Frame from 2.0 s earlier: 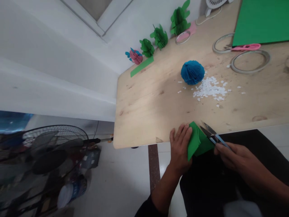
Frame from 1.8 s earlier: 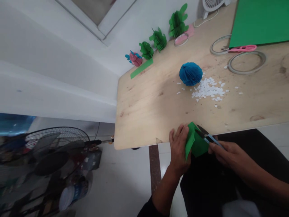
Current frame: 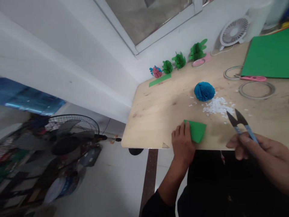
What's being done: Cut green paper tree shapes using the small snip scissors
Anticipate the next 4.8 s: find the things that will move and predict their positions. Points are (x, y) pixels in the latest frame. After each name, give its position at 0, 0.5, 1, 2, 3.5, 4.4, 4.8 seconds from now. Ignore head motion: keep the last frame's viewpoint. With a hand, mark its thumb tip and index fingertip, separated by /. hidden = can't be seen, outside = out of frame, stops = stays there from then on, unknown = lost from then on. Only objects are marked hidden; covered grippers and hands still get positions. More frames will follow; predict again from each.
blue-handled snip scissors: (242, 127) (252, 114) (261, 105) stops
stack of green paper pieces: (196, 131) (204, 127) (204, 127) (205, 124) (201, 128) stops
left hand: (189, 138)/(188, 123) (197, 129)/(192, 118) (198, 132)/(192, 121) (198, 130)/(194, 123) (193, 133)/(183, 117) (203, 142)/(197, 126) (202, 142)/(197, 124)

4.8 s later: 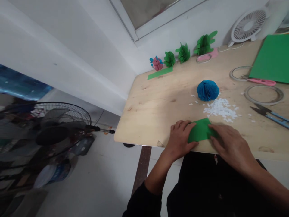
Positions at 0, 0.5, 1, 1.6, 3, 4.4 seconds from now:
left hand: (200, 145)/(196, 125) (196, 143)/(193, 121) (189, 141)/(189, 141) (190, 139)/(189, 143) (186, 132)/(186, 134) (186, 132)/(188, 136)
right hand: (211, 136)/(208, 128) (211, 137)/(208, 129) (211, 137)/(207, 130) (211, 138)/(207, 130) (203, 136)/(201, 134) (199, 134)/(200, 138)

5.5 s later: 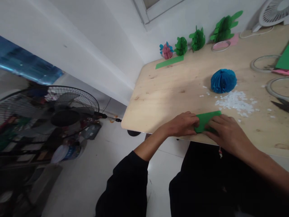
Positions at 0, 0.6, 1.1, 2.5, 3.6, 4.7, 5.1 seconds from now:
stack of green paper pieces: (206, 120) (206, 120) (206, 120) (205, 120) (229, 129) stops
folded green paper strip: hidden hidden hidden hidden (211, 116) (214, 119) (220, 117)
left hand: (196, 134)/(196, 131) (193, 127)/(195, 130) (193, 125)/(195, 128) (193, 127)/(195, 129) (194, 124)/(195, 125) (200, 122)/(197, 122) (206, 120)/(202, 122)
right hand: (204, 131)/(208, 132) (205, 128)/(207, 131) (205, 126)/(204, 131) (204, 127)/(203, 131) (225, 126)/(222, 126) (227, 115)/(225, 119) (230, 114)/(228, 122)

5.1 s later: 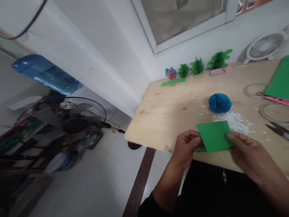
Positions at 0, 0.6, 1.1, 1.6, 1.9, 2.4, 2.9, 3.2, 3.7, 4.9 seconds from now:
folded green paper strip: (215, 136) (213, 134) (212, 125) (211, 126) (215, 129) (217, 133) (215, 136) (216, 136) (216, 138) (212, 141)
left hand: (202, 137)/(200, 140) (207, 134)/(202, 138) (218, 135)/(219, 139) (217, 137)/(218, 134) (219, 139)/(218, 131) (220, 142)/(219, 132) (219, 143)/(218, 133) (220, 143)/(218, 133) (221, 143)/(221, 135) (181, 129)/(180, 131)
right hand: (225, 133)/(225, 141) (225, 133)/(227, 129) (221, 137)/(215, 131) (219, 133)/(215, 128) (220, 133)/(215, 128) (222, 131)/(217, 132) (221, 131)/(215, 134) (222, 132)/(216, 134) (219, 135)/(218, 137) (245, 147)/(247, 152)

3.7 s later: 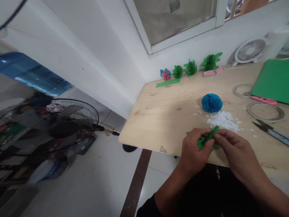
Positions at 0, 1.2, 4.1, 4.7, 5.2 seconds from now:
blue-handled snip scissors: (272, 131) (272, 131) (222, 168) (230, 169) (221, 166)
folded green paper strip: (209, 137) (205, 140) (213, 143) (204, 141) (203, 141)
left hand: (213, 141)/(213, 133) (176, 129)/(175, 131) (195, 145)/(189, 120) (201, 145)/(201, 148) (201, 146)/(203, 146)
right hand: (211, 133)/(211, 135) (235, 144)/(237, 149) (226, 171)/(220, 181) (238, 181)/(229, 176) (228, 176)/(226, 165)

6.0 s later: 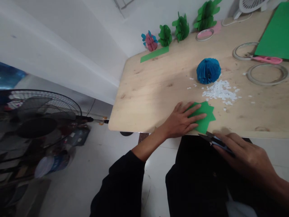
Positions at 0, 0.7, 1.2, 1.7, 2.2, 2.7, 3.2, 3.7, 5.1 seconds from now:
blue-handled snip scissors: (216, 142) (212, 140) (212, 141) (209, 141) (207, 142) (204, 144) (219, 142) (222, 144) (225, 142)
left hand: (197, 126)/(205, 116) (206, 123)/(214, 110) (207, 123)/(213, 109) (207, 123)/(213, 109) (207, 123)/(213, 108) (207, 123)/(214, 109) (196, 124)/(198, 110) (196, 117)/(196, 106) (194, 115)/(191, 103)
right hand: (219, 144)/(216, 134) (214, 142)/(211, 134) (214, 142)/(211, 135) (211, 142)/(209, 136) (208, 142)/(207, 137) (207, 145)/(204, 140) (223, 147)/(220, 134) (226, 149)/(223, 139) (227, 150)/(221, 136)

